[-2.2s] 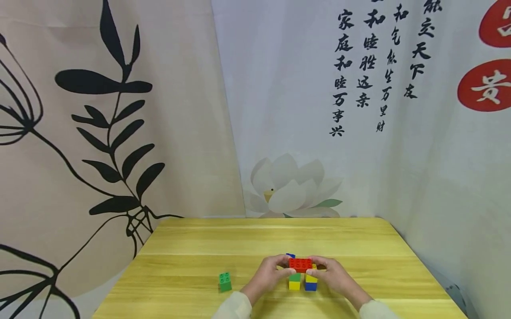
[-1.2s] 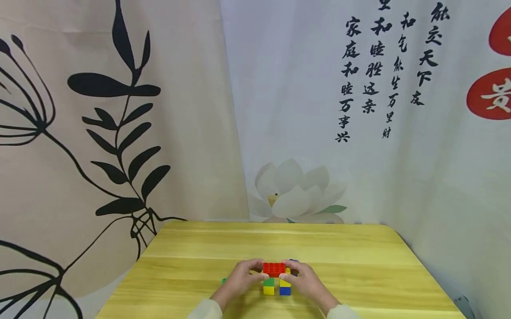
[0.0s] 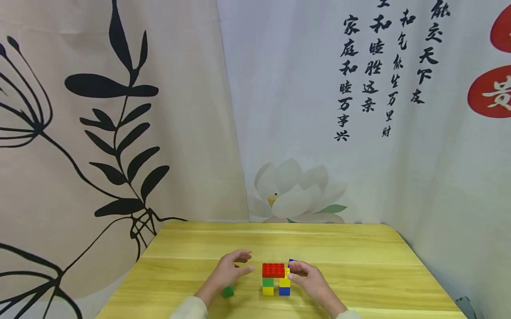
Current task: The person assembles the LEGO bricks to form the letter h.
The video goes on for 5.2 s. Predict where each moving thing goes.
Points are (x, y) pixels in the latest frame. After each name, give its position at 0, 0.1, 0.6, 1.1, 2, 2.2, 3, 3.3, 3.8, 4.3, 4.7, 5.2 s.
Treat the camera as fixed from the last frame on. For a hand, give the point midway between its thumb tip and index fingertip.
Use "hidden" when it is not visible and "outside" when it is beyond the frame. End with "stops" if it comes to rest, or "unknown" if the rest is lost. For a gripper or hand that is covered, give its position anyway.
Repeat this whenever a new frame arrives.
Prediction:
green LEGO brick: (228, 291) (228, 291) (228, 291) (228, 291) (227, 286) (227, 285) (231, 274) (230, 271) (231, 267) (236, 263) (242, 259) (253, 254)
left hand: (249, 259) (245, 256) (228, 260) (217, 279) (220, 286) (220, 285) (225, 271) (226, 269) (227, 265) (231, 261) (237, 256) (247, 251)

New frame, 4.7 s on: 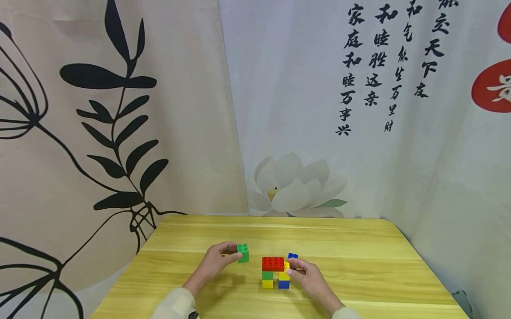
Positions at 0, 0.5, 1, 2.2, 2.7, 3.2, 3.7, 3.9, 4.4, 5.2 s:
green LEGO brick: (243, 253) (254, 249) (263, 250) (268, 256) stops
left hand: (237, 250) (248, 246) (257, 248) (262, 253) stops
right hand: (281, 264) (281, 264) (281, 264) (281, 264) (281, 264) (281, 264) (281, 264) (281, 264) (286, 262) (292, 257)

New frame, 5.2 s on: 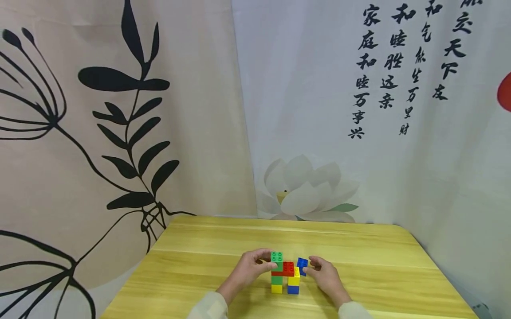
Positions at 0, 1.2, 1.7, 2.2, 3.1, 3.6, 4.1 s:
blue LEGO brick: (303, 266) (310, 257) (302, 247) (290, 243) (277, 250) stops
right hand: (302, 262) (305, 254) (299, 242) (286, 239) (274, 246) stops

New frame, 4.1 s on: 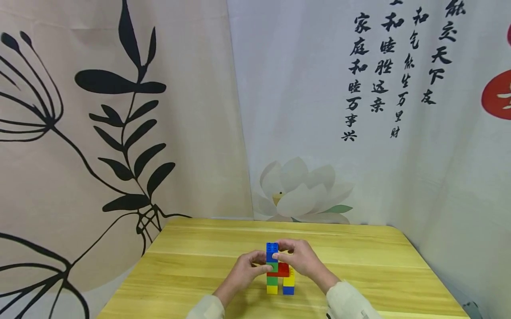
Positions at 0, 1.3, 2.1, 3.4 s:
right hand: (267, 250) (283, 255) (285, 272) (287, 278)

